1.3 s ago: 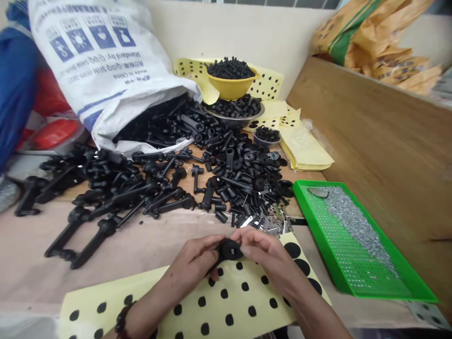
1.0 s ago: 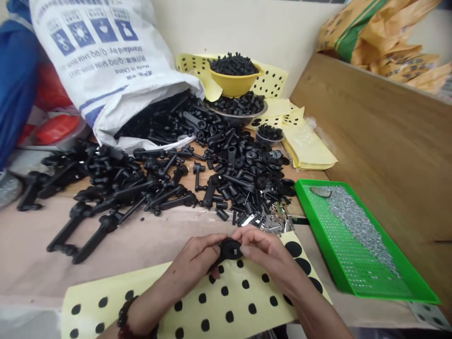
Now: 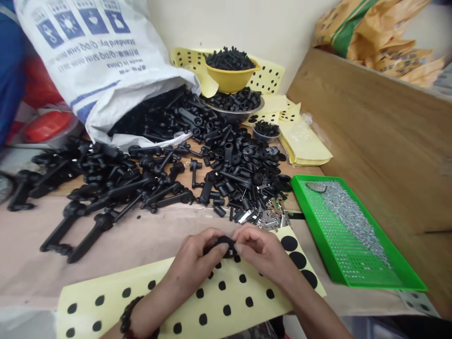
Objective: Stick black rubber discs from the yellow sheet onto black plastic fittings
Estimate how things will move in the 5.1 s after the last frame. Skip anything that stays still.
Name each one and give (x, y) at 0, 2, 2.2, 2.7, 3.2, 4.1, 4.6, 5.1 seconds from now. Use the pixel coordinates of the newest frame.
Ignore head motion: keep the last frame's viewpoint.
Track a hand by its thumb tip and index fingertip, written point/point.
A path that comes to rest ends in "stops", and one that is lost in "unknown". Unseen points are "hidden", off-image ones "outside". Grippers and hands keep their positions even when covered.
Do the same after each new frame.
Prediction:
long yellow backing sheet with black discs: (191, 293) (191, 293) (211, 285) (193, 267) (198, 250) (176, 261) stops
black rubber disc: hidden (282, 269) (282, 269) (282, 269) (282, 269) (259, 232) (259, 248) (263, 247)
right hand: (236, 246)/(240, 252) (269, 301)/(261, 284) (280, 299)/(266, 291) (297, 274)/(276, 258) (275, 265)/(253, 253) (268, 233)/(263, 239) (271, 251)/(262, 253) (271, 247)/(269, 254)

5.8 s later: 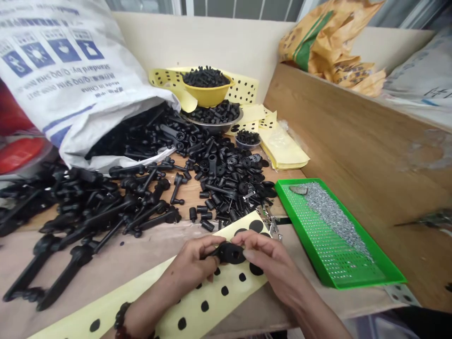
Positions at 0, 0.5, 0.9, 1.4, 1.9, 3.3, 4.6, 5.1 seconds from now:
left hand: (225, 260)/(232, 246) (218, 254)/(233, 251) (218, 252)/(233, 254) (226, 256)/(234, 255) (226, 255)/(230, 253) unknown
right hand: (244, 253)/(249, 260) (240, 254)/(246, 260) (238, 254)/(245, 261) (237, 255)/(243, 261) (240, 255)/(237, 262) (267, 261)/(257, 261) (268, 267)/(257, 258) (267, 267)/(258, 261)

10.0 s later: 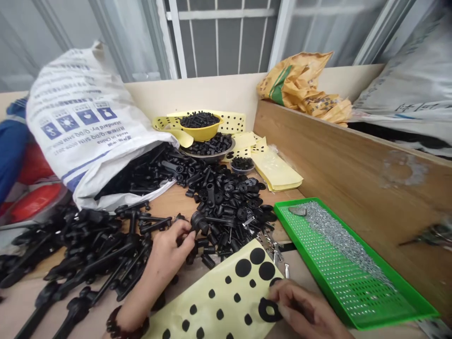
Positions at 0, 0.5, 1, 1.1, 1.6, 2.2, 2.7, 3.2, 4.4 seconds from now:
black plastic fitting: (194, 226) (240, 279) (243, 294) (244, 295) (246, 299) (245, 300) (246, 299) (241, 301) hidden
black rubber disc: hidden (269, 293) (267, 295) (266, 295) (258, 299) (256, 299) (257, 300) (251, 299) hidden
left hand: (194, 232)/(192, 237) (238, 287)/(232, 281) (243, 319)/(256, 289) (240, 318)/(256, 288) (239, 319)/(256, 286) (243, 319)/(255, 287) (251, 305)/(254, 288) (244, 309)/(252, 293) unknown

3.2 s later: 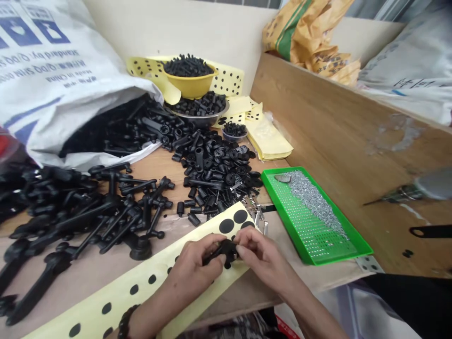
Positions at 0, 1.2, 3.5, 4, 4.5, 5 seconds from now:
black rubber disc: (227, 226) (227, 226) hidden hidden (229, 251) (228, 253)
right hand: (236, 247)/(243, 250) (237, 231)/(228, 229) unknown

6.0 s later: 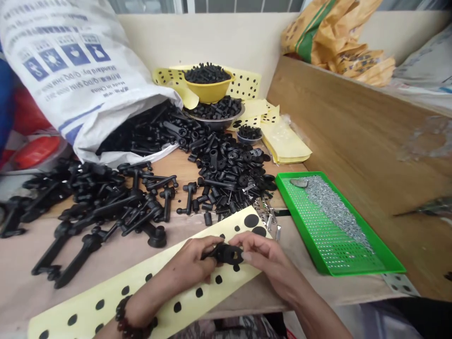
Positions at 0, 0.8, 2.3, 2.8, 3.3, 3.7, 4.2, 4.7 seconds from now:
black rubber disc: (234, 254) (227, 255) (220, 253) hidden hidden hidden hidden hidden
left hand: (213, 265)/(229, 251) (211, 270)/(230, 262) (221, 249)/(222, 245) unknown
right hand: (241, 253)/(247, 259) (235, 257)/(243, 261) (242, 239)/(232, 238) (208, 294)/(200, 274) (275, 245)/(266, 243) (276, 246)/(267, 244) (278, 245)/(270, 245) (274, 246)/(272, 253)

